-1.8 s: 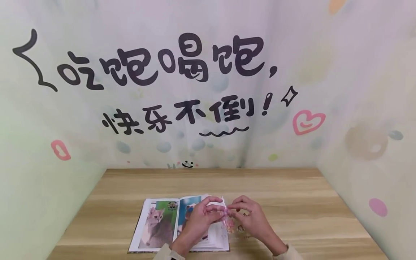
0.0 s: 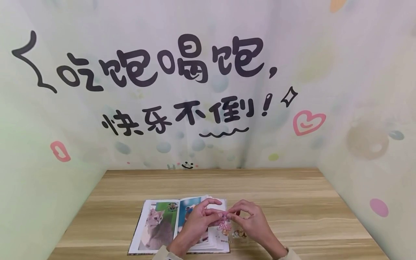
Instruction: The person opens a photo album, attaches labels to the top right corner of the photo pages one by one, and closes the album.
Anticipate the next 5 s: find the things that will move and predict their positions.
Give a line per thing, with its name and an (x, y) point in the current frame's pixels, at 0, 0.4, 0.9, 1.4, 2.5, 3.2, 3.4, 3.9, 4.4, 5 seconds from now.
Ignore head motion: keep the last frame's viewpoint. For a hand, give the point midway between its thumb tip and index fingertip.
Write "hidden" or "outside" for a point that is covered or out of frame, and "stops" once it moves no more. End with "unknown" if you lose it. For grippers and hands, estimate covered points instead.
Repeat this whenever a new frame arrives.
clear sticker sheet: (230, 226) (232, 234) (231, 236) (233, 236) (241, 232) (250, 239) stops
small pink sticker label: (225, 214) (225, 217) (226, 220) (230, 222) (240, 213) (243, 208) (243, 208) (241, 208) (239, 208) (237, 207)
left hand: (221, 207) (222, 209) (223, 209) (224, 211) (226, 209) (236, 214) (236, 213) (225, 206) (213, 209) (202, 216)
right hand: (227, 214) (225, 219) (228, 223) (232, 223) (242, 211) (244, 207) (245, 206) (243, 206) stops

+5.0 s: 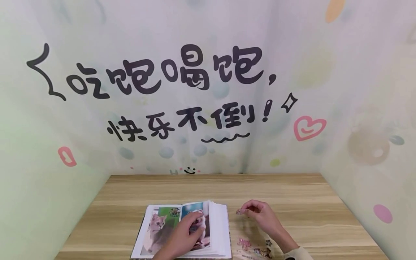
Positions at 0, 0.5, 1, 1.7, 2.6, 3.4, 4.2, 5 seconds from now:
small pink sticker label: (239, 212) (238, 212) (232, 211) (212, 206) (207, 206) stops
left hand: (204, 220) (208, 227) (209, 227) unknown
right hand: (241, 210) (240, 210) (234, 210) (212, 204) (206, 207) (205, 208) (206, 205) (208, 203)

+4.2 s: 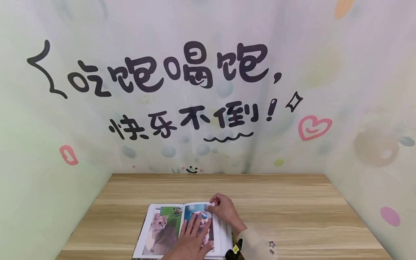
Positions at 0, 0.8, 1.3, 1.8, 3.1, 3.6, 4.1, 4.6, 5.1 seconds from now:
photo album: (184, 230) (184, 230) (184, 230) (184, 230) (184, 230) (184, 230) (184, 228) (187, 227) (194, 227)
right hand: (208, 205) (211, 203) (215, 208) (214, 216) stops

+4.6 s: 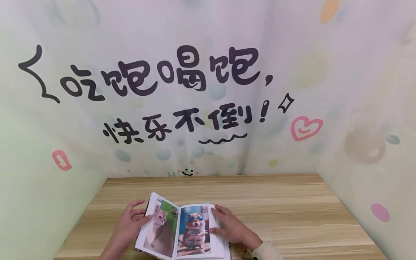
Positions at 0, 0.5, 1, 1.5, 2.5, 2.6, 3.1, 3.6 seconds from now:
photo album: (183, 229) (190, 229) (199, 231) stops
left hand: (148, 208) (161, 205) (179, 205) (190, 204) (211, 213) (210, 214) (212, 224) (213, 225)

